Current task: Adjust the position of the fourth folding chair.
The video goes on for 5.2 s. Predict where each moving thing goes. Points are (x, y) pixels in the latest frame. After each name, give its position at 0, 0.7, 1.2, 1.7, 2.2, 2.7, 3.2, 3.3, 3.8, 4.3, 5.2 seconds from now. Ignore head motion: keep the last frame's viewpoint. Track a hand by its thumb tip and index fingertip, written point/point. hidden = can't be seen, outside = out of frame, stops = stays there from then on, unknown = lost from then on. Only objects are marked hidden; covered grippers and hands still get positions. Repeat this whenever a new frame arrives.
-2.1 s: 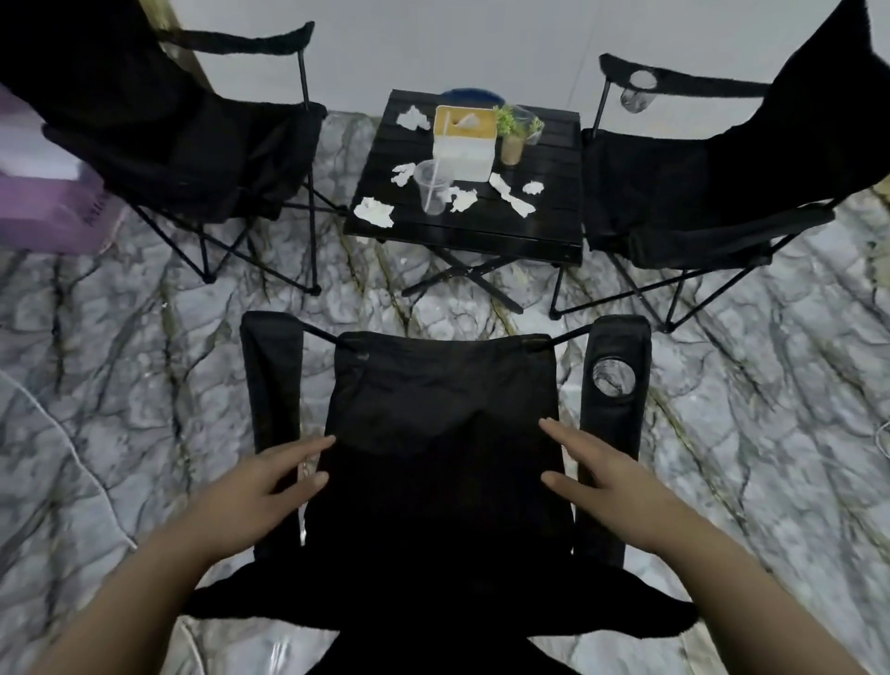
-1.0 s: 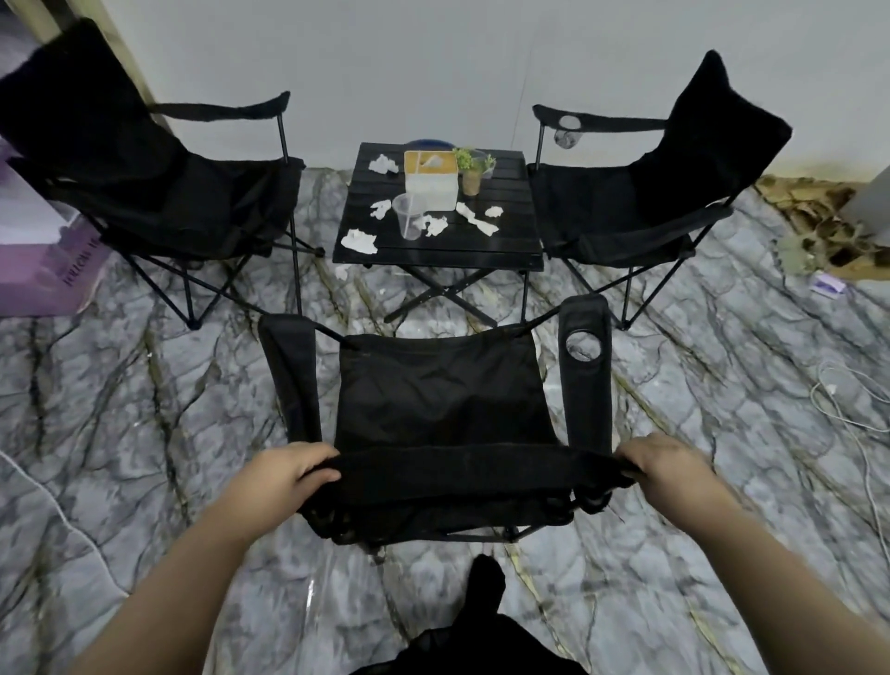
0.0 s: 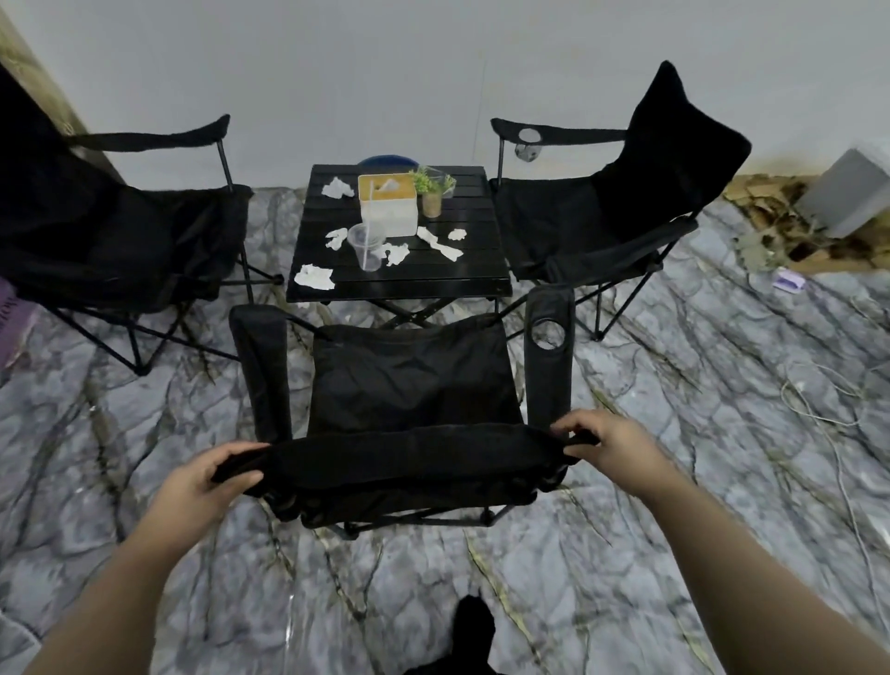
black folding chair: (414, 420) (412, 422) (416, 418) (491, 516) stops
left hand: (262, 472)/(271, 454) (253, 475)/(255, 472) (253, 468)/(256, 466) (164, 451)/(171, 440) outside outside outside outside outside (41, 53)/(36, 51) (216, 212)/(240, 214)
right hand: (567, 452)/(550, 433) (558, 449)/(554, 432) (559, 455)/(548, 437) (355, 382)/(343, 380) outside outside outside outside outside (50, 151)/(51, 149) (205, 273)/(226, 285)

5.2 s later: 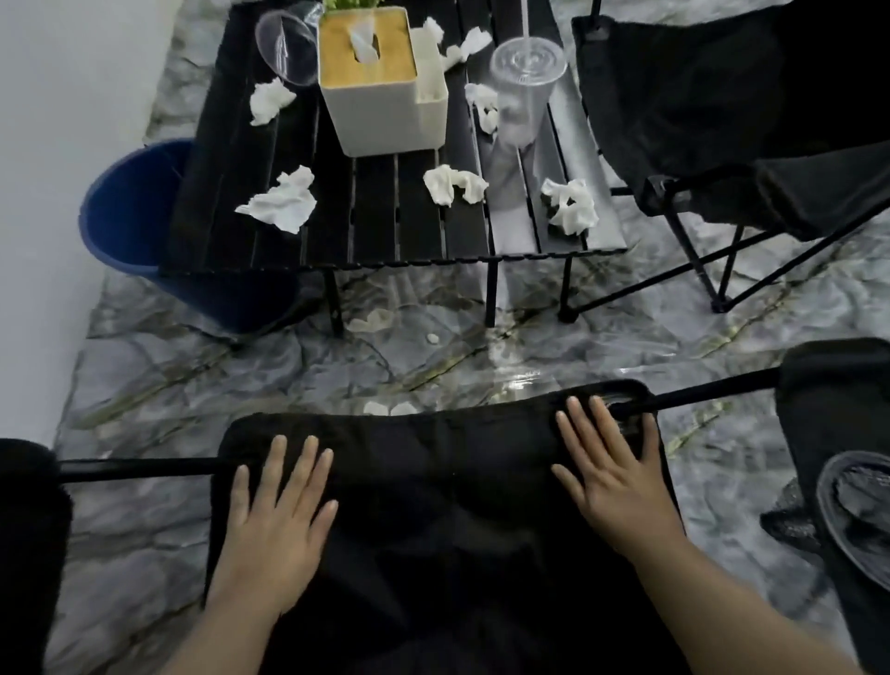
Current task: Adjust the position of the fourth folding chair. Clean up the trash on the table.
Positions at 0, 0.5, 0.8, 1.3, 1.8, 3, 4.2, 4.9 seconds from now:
left hand: (336, 495)/(319, 451) (338, 504)/(321, 467) (309, 500)/(307, 444) unknown
right hand: (555, 457)/(563, 413) (554, 462)/(560, 420) (563, 478)/(573, 416) outside unknown

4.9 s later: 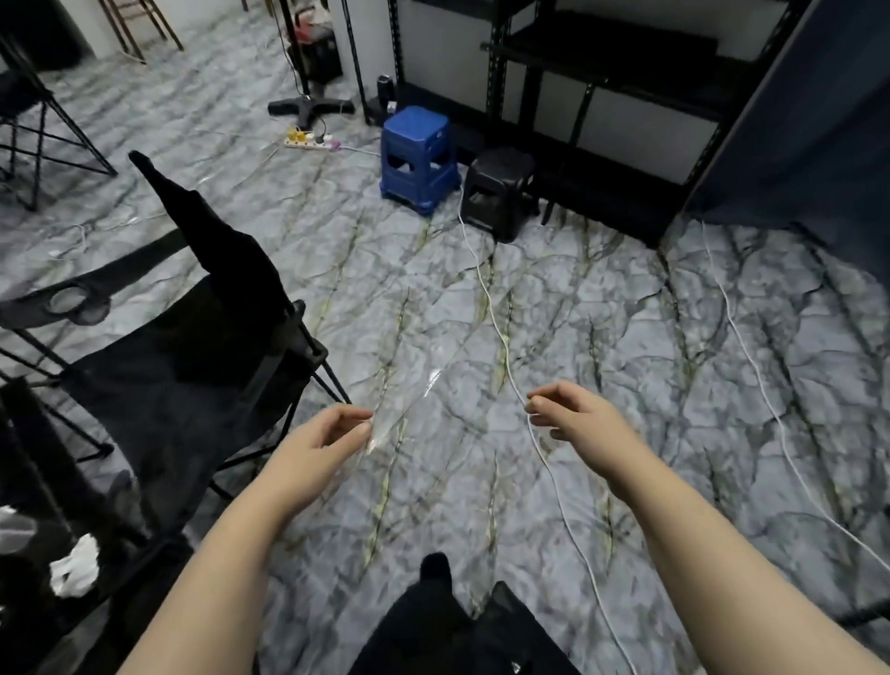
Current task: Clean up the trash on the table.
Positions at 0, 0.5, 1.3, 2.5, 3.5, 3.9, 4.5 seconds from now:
left hand: (370, 423)/(377, 414) (346, 201)/(347, 200) (261, 112)/(261, 107) (24, 77)/(6, 80) outside outside outside
right hand: (533, 401)/(526, 405) (465, 194)/(460, 197) (325, 88)/(321, 95) (38, 56)/(36, 60) outside outside outside

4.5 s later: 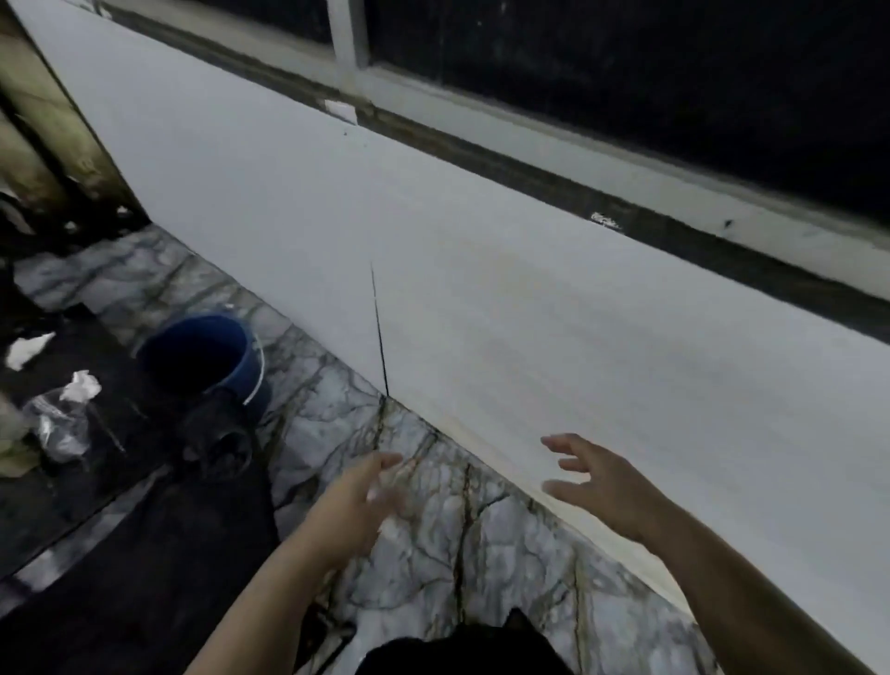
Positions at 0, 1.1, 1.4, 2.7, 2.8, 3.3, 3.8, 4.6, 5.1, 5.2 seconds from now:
clear plastic cup: (58, 425) (58, 425) (58, 425) (140, 336) (146, 339) hidden hidden hidden hidden hidden
crumpled white tissue: (81, 387) (81, 387) (81, 387) (158, 321) (158, 323) hidden hidden hidden hidden hidden
crumpled white tissue: (28, 349) (28, 349) (28, 349) (28, 349) (28, 349) (28, 349) (6, 358) (162, 321) hidden hidden
crumpled white tissue: hidden outside outside outside outside outside outside (114, 324) hidden hidden
left hand: (401, 486)/(406, 460) (113, 307)/(103, 299) (94, 333)/(81, 323) (149, 331)/(145, 346) (150, 329)/(142, 362) (6, 316)/(2, 317) outside (115, 324)/(109, 323) (22, 318)/(17, 313) outside
right hand: (540, 482)/(537, 439) (179, 256)/(172, 261) (129, 272)/(117, 275) (164, 321)/(162, 325) (167, 320)/(163, 327) (70, 295)/(57, 301) (29, 348)/outside (163, 315)/(162, 315) (101, 295)/(92, 294) (46, 298)/(37, 298)

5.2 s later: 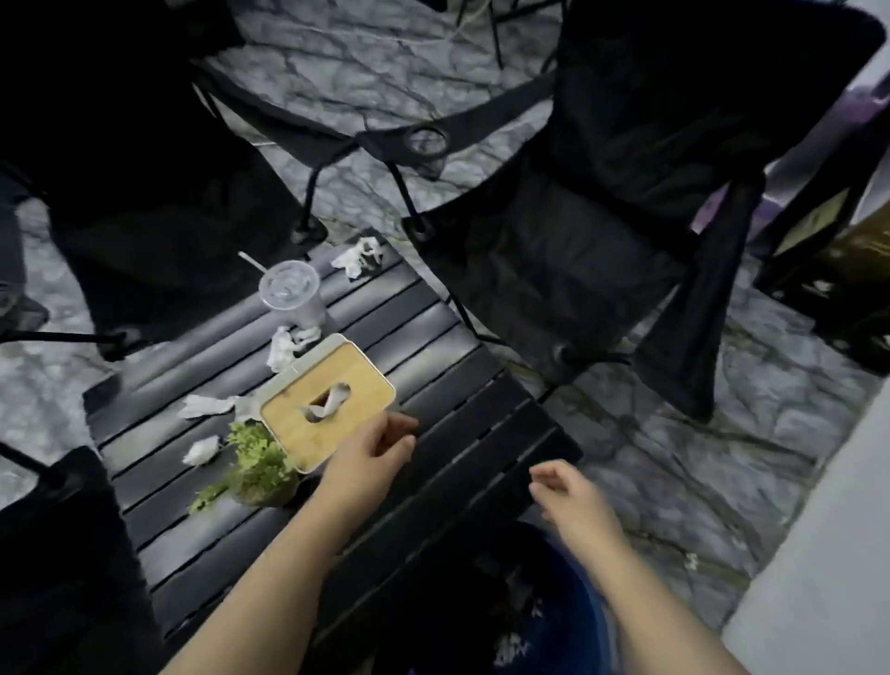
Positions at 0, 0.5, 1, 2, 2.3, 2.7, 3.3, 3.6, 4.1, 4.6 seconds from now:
lidded plastic cup with straw: (295, 294) (295, 294) (303, 299) (428, 424) (481, 603) outside stops
crumpled white tissue: (357, 257) (357, 257) (345, 258) (527, 472) (551, 635) (545, 665) hidden hidden hidden hidden
crumpled white tissue: (289, 345) (289, 345) (289, 345) (289, 345) (289, 345) (289, 345) (289, 345) (272, 354) (283, 356) (350, 334)
long twisted white tissue: (218, 406) (218, 406) (218, 406) (218, 406) (218, 406) (218, 406) (218, 406) (218, 406) (238, 415) (247, 310)
left hand: (415, 438)/(424, 431) (265, 278)/(233, 264) (302, 299)/(281, 257) (432, 450)/(424, 390) (503, 642)/(484, 559) (440, 558)/(441, 538) (119, 351)/(126, 340) (193, 432)/(198, 389) (204, 435)/(217, 423) (223, 361)/(222, 350)
right hand: (530, 483)/(524, 477) (367, 278)/(361, 260) (354, 268)/(337, 256) (534, 476)/(536, 460) (548, 646)/(552, 648) (559, 601)/(555, 594) (277, 319)/(270, 316) (270, 343)/(249, 337) (282, 334)/(272, 342) (348, 317)/(337, 319)

